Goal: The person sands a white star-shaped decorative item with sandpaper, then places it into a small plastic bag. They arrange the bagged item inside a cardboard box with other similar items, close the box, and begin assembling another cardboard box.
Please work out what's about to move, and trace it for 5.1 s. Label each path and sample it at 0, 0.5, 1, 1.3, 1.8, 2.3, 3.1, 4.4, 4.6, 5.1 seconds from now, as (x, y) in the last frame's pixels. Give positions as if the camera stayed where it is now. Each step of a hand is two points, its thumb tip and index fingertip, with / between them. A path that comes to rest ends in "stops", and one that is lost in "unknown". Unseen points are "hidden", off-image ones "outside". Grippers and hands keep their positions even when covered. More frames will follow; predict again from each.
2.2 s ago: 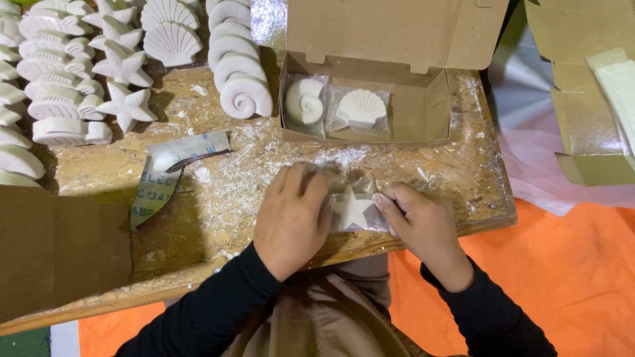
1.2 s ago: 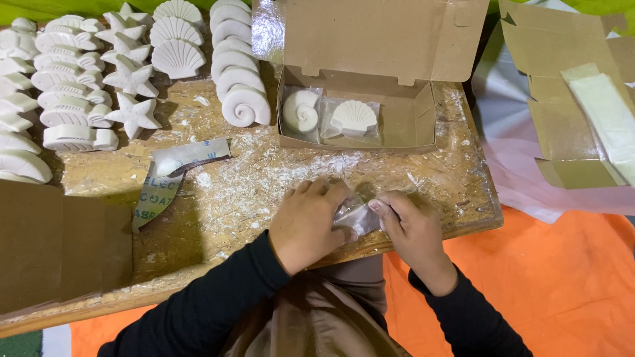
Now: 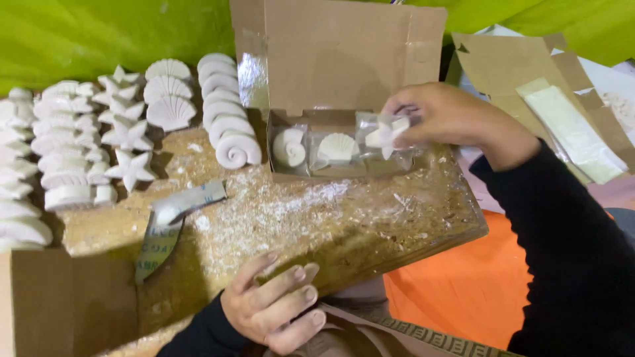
white star in a clear plastic bag: (385, 136) (379, 146) stops
thin blue paintbrush: hidden outside outside outside outside outside (389, 61) (333, 124) stops
left hand: (324, 290)/(318, 309) (299, 298)/(287, 303) (306, 286)/(284, 298) (310, 285)/(291, 297) (303, 251)/(301, 238) (297, 249)/(297, 225) (297, 260)/(301, 231) (271, 143)/(216, 95) (254, 90)/(186, 36) (260, 156)/(265, 123)
right hand: (397, 146)/(383, 126) (386, 142)/(373, 134) (400, 136)/(397, 147) (390, 158)/(373, 140) (387, 151)/(381, 149) outside (402, 34)/(372, 31) (440, 68)/(451, 51) (448, 94)/(463, 99) (462, 173)/(445, 139)

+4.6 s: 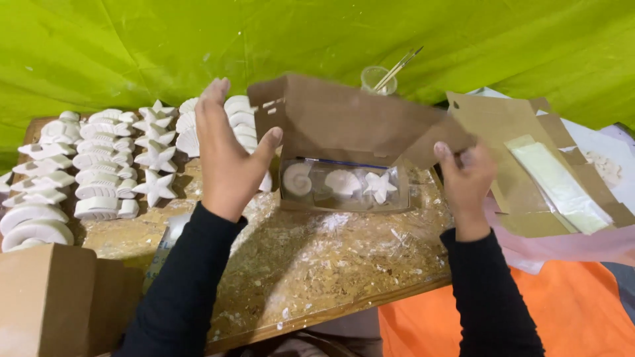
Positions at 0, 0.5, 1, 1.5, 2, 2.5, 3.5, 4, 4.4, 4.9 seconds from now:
brown cardboard box with hinged lid: (347, 176) (347, 184) (341, 181) (334, 179) (335, 179) (334, 174) (336, 172) (331, 171) stops
small white and silver packet: hidden hidden hidden hidden hidden hidden (344, 165) (336, 165) (327, 164) (327, 164)
left hand: (276, 129)/(229, 86) (273, 184)/(281, 156) (270, 183)/(280, 163) (267, 184)/(276, 164) (266, 184)/(275, 161) (262, 165)/(267, 147) (261, 115)/(251, 125) (256, 113)/(254, 114) (268, 124)/(266, 112) (269, 128)/(264, 123)
right hand: (439, 144)/(452, 149) (453, 214)/(437, 183) (383, 81)/(380, 83) (377, 87)/(383, 89) (382, 86)/(384, 88) (393, 68)/(392, 75) (353, 170)/(358, 168) (276, 137)/(273, 119) (277, 107)/(262, 91) (267, 92)/(272, 94)

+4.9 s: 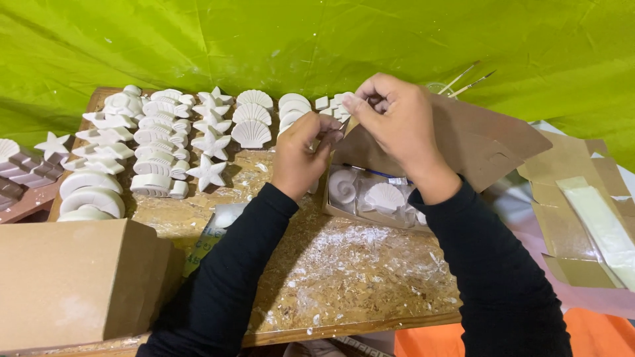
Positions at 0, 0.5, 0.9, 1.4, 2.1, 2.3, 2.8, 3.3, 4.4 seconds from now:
left hand: (340, 133)/(337, 129) (342, 142)/(341, 133) (338, 150)/(338, 142) (336, 159)/(338, 143) (346, 153)/(340, 127) (350, 152)/(339, 133) (353, 152)/(343, 136) (351, 150)/(340, 135) (349, 142)/(337, 126)
right hand: (351, 99)/(355, 101) (363, 152)/(393, 136) (348, 170)/(359, 161) (352, 173)/(357, 165) (352, 155)/(361, 155) (359, 151)/(364, 153) (359, 149)/(365, 153) (362, 150)/(367, 153) (364, 144)/(369, 148)

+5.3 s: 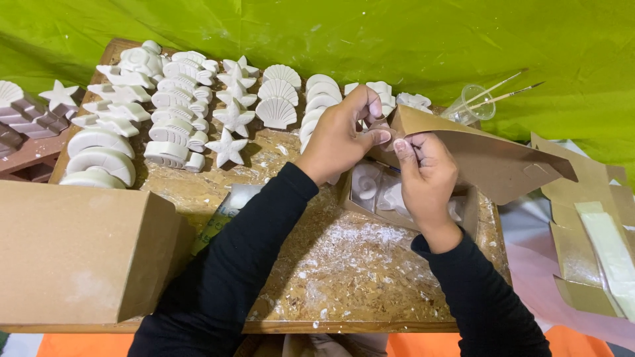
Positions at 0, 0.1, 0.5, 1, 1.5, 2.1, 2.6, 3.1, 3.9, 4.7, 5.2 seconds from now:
brown cardboard box with hinged lid: (413, 188) (412, 188) (411, 187) (413, 186) (414, 189) (413, 187) (415, 188) (416, 187) (445, 192) (424, 199) (433, 195)
left hand: (387, 134)/(376, 114) (387, 134)/(377, 113) (390, 139)/(377, 119) (383, 135)/(377, 121) (386, 129)/(372, 114) (386, 133)/(378, 124) (392, 131)/(390, 129) (388, 131)/(385, 118) (397, 125)/(395, 111) (549, 270)/(502, 227) (518, 233)/(505, 226)
right hand: (403, 138)/(402, 146) (403, 136)/(401, 144) (400, 137)/(399, 142) (399, 137)/(399, 135) (388, 139)/(393, 146) (398, 142)/(399, 139) (393, 139)/(396, 125) (397, 141)/(396, 130) (543, 217)/(596, 189) (502, 237)/(511, 233) (520, 216)/(524, 217)

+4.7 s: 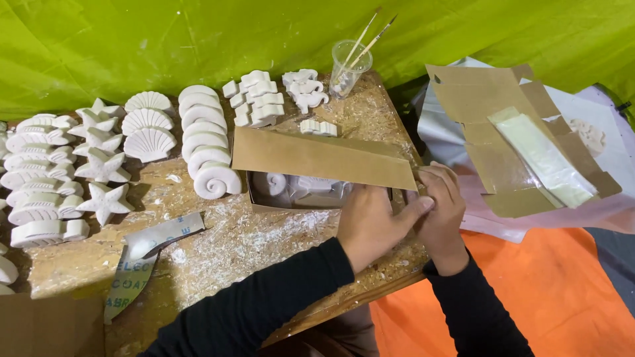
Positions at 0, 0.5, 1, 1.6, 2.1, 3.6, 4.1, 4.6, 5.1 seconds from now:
left hand: (437, 204)/(395, 177) (404, 179)/(394, 176) (371, 176)/(370, 178) (372, 185)/(370, 187) (373, 176)/(370, 175) (381, 171)/(379, 175) (388, 178)/(380, 174) (387, 174)/(384, 172) (389, 176)/(384, 180)
right hand: (407, 183)/(414, 176) (412, 158)/(415, 158) (405, 168)/(410, 161) (397, 179)/(411, 179) (393, 172)/(404, 171) (398, 165)/(405, 171) (394, 173)/(409, 175) (400, 173)/(409, 171) (400, 172)/(406, 172)

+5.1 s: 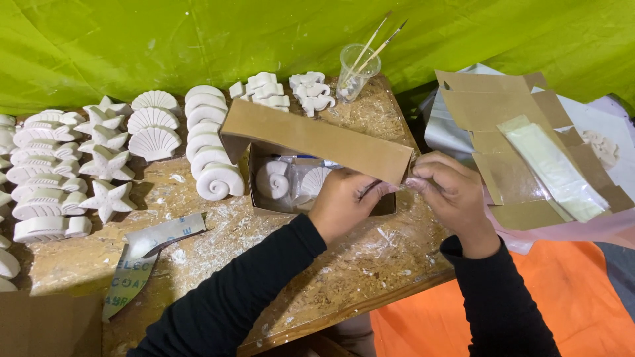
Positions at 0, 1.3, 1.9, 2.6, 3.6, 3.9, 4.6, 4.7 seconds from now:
brown cardboard box with hinged lid: (320, 174) (321, 171) (320, 172) (325, 183) (330, 188) (332, 181) (335, 181) (328, 181)
left hand: (393, 183)/(388, 186) (367, 206)/(369, 195) (237, 132)/(237, 92) (236, 178)/(254, 147) (324, 214)/(298, 165) (329, 220)/(320, 156) (307, 202)/(272, 157) (294, 212)/(257, 188)
right hand: (405, 178)/(411, 179) (401, 160)/(424, 148) (415, 143)/(424, 131) (414, 181)/(406, 145) (364, 203)/(368, 177) (324, 215)/(323, 162) (389, 163)/(399, 140) (371, 180)/(381, 172)

